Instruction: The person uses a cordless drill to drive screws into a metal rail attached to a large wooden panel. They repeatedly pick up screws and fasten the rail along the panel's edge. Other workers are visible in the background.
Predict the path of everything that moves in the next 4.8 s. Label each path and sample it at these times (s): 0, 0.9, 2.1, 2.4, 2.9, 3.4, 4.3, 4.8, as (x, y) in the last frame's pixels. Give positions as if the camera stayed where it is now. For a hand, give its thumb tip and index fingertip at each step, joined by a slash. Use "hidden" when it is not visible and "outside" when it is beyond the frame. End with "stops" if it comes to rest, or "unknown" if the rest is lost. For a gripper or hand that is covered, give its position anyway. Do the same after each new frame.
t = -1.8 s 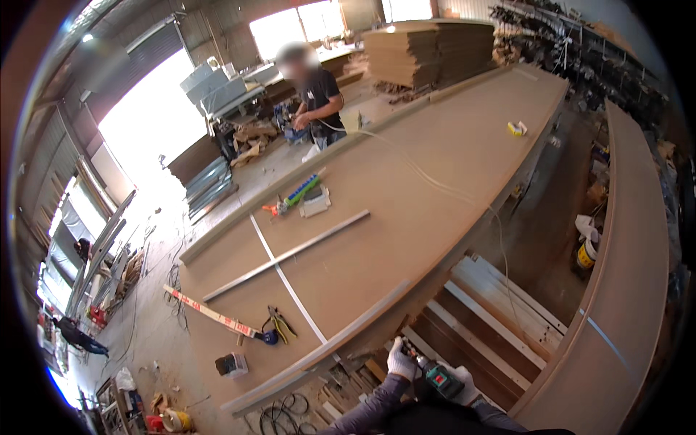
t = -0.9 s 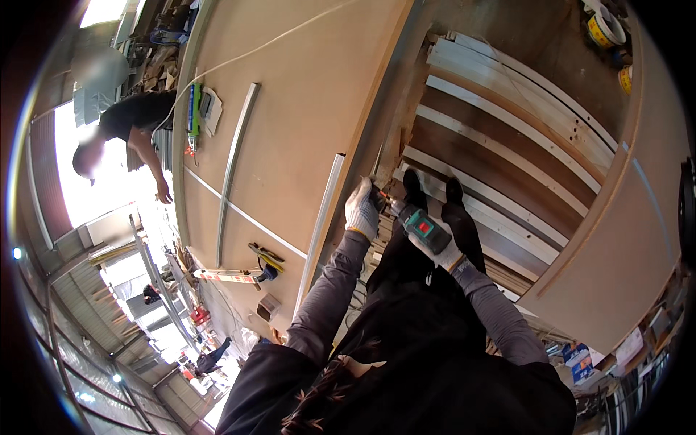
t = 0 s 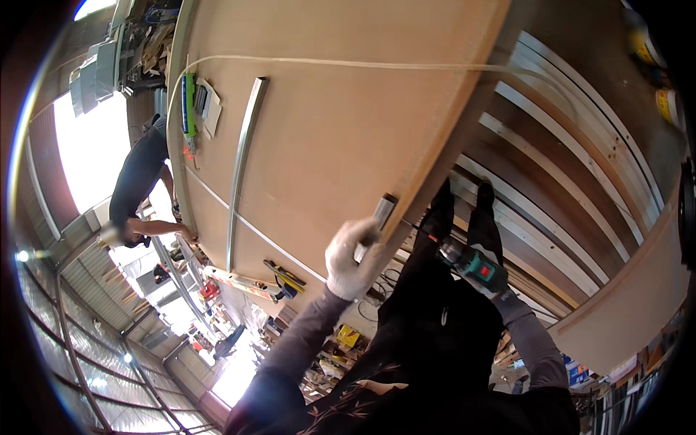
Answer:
green and black cordless drill: (472, 264) (484, 292) (481, 291) (471, 283) (463, 279) (475, 275) (493, 307) (429, 337)
small dark screw: (409, 223) (437, 272) (426, 266) (402, 250) (389, 238) hidden hidden hidden
left hand: (392, 245)/(375, 215) (408, 245)/(413, 195) (405, 243)/(411, 192) (399, 243)/(403, 192) (390, 238)/(395, 184) (393, 222)/(383, 172) (369, 243)/(365, 236) (292, 309)/(289, 308)
right hand: (457, 270)/(463, 259) (465, 288)/(468, 277) (473, 267)/(472, 262) (469, 257)/(459, 248) (462, 249)/(454, 247) (481, 254)/(474, 243) (479, 304)/(484, 298) (421, 335)/(424, 334)

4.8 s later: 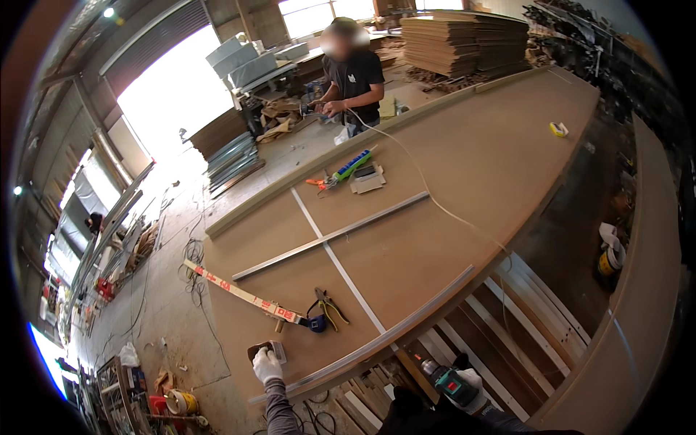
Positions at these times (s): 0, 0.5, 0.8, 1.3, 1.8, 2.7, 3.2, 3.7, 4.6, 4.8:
green and black cordless drill: (452, 384) (455, 397) (459, 396) (447, 400) (443, 389) (465, 387) (451, 378) (453, 375) (463, 358) (462, 354)
small dark screw: hidden hidden hidden hidden (392, 351) (417, 347) (424, 338) (429, 329) (437, 317) (439, 318)
left hand: (272, 351)/(267, 349) (266, 350)/(261, 346) (262, 347)/(259, 346) (246, 344)/(249, 345) (379, 347)/(386, 344) (411, 336)/(415, 332) (433, 319)/(440, 324) (434, 330)/(435, 326) (443, 322)/(443, 319) (436, 321)/(430, 310)
right hand: (444, 384)/(449, 381) (447, 398)/(452, 388) (450, 401)/(455, 388) (442, 401)/(443, 389) (440, 390)/(439, 376) (458, 382)/(457, 378) (455, 391)/(455, 369) (470, 375)/(463, 358) (481, 357)/(475, 345) (481, 349)/(474, 341)

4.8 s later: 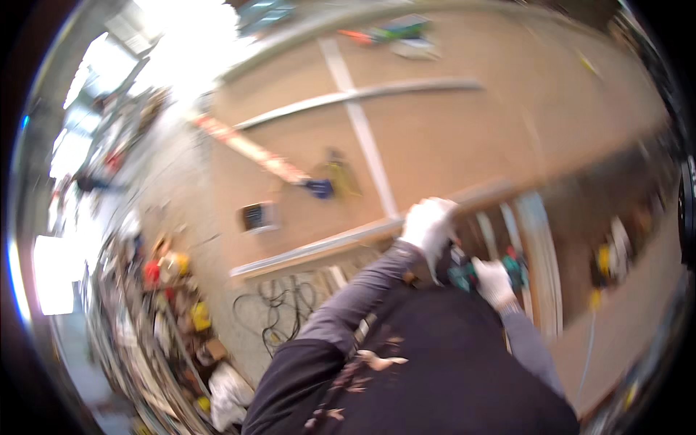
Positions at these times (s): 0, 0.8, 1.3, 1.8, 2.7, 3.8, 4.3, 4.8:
green and black cordless drill: (461, 273) (475, 269) (472, 276) (471, 277) (474, 274) (468, 281) (473, 297) (475, 291)
left hand: (451, 226)/(449, 211) (450, 224)/(449, 215) (445, 227)/(440, 217) (444, 226)/(439, 215) (477, 267)/(471, 267) (462, 223)/(462, 223) (452, 247)/(448, 248) (272, 200)/(268, 199)
right hand: (480, 277)/(477, 265) (485, 272)/(484, 271) (485, 282)/(485, 275) (484, 283)/(485, 276) (482, 270)/(482, 247) (483, 285)/(480, 273) (482, 306)/(479, 285) (479, 302)/(486, 278)

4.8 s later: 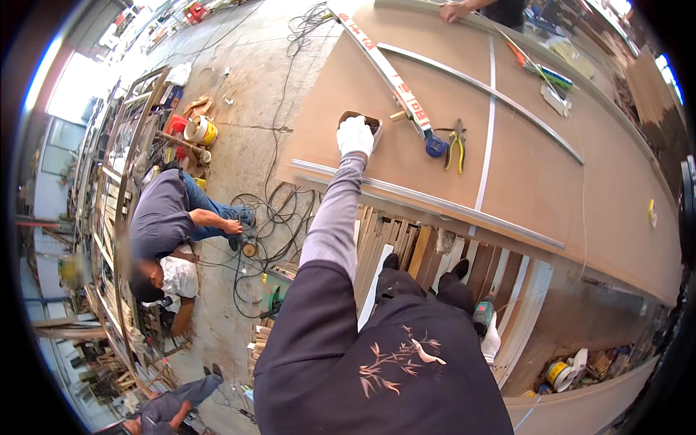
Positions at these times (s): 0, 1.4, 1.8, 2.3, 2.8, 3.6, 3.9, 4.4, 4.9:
green and black cordless drill: (482, 315) (500, 310) (487, 321) (485, 313) (490, 305) stops
left hand: (373, 126)/(367, 123) (502, 260)/(504, 264) (496, 257)/(496, 261) (506, 258)/(507, 261) (508, 259)/(510, 257) (501, 246)/(501, 234) stops
right hand: (479, 327)/(497, 310) (494, 319)/(502, 303) (487, 326)/(501, 307) (496, 324)/(503, 299) (501, 315)/(508, 292) (502, 320)/(509, 295) (501, 321)/(505, 310) stops

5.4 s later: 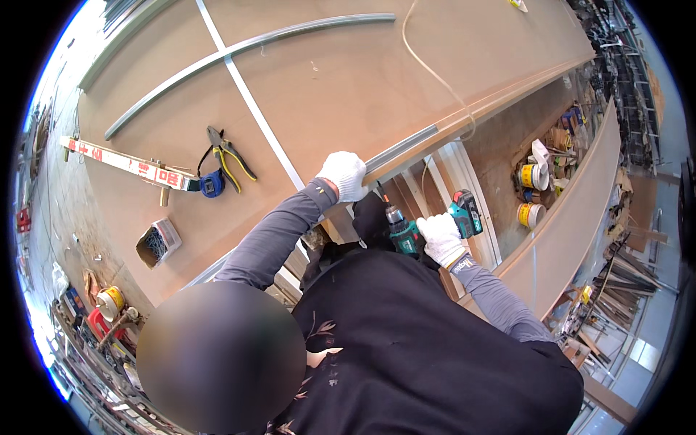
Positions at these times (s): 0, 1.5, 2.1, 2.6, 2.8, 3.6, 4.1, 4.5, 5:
green and black cordless drill: (406, 236) (400, 232) (399, 228) (394, 232) (393, 230) (390, 226) (387, 227) (389, 238) (397, 249)
small dark screw: (380, 186) (372, 183) (371, 179) (369, 178) (369, 177) (364, 173) hidden hidden hidden
left hand: (362, 187)/(351, 176) (361, 183)/(344, 172) (360, 183)/(343, 171) (384, 221)/(371, 203) (396, 225)/(391, 221) (396, 222)/(394, 215) (363, 171)/(365, 172) (368, 176)/(372, 176) (374, 184)/(379, 187)
right hand: (428, 235)/(422, 226) (419, 225)/(420, 222) (418, 226)/(420, 223) (414, 224)/(410, 203) (411, 223)/(406, 201) (406, 224)/(405, 217) (404, 228)/(401, 219) (407, 238)/(401, 223) (415, 248)/(407, 232)

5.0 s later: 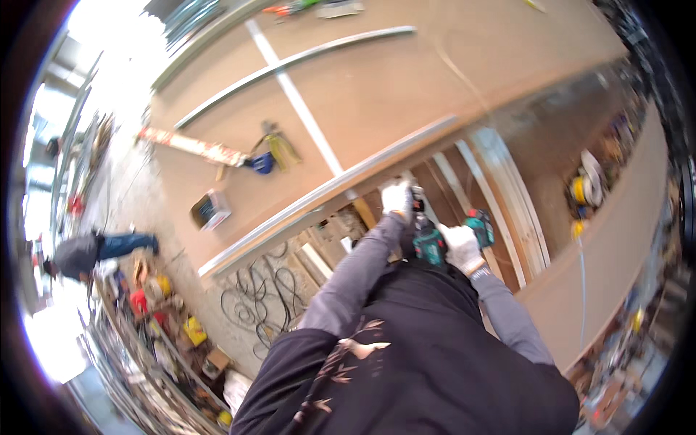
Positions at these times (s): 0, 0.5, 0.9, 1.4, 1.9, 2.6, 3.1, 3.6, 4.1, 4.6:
green and black cordless drill: (430, 244) (452, 230) (451, 230) (436, 230) (434, 237) (440, 220) (441, 236) (434, 264) (415, 258) (384, 251)
small dark screw: hidden hidden hidden hidden hidden hidden hidden (393, 208) (388, 206) (358, 200)
left hand: (408, 179)/(414, 183) (329, 210)/(330, 203) (225, 189)/(219, 194) (223, 195)/(222, 194) (214, 193)/(212, 193) (371, 191)/(375, 194) (382, 186)/(389, 197) (386, 194)/(389, 205) (379, 194)/(390, 198) (355, 193)/(357, 190)
right hand: (448, 244)/(439, 226) (453, 244)/(455, 218) (455, 223)/(455, 213) (410, 204)/(407, 184) (388, 206)/(383, 187) (391, 201)/(386, 185) (416, 220)/(411, 203) (432, 266)/(435, 239) (420, 259)/(414, 235) (407, 249)/(398, 236)

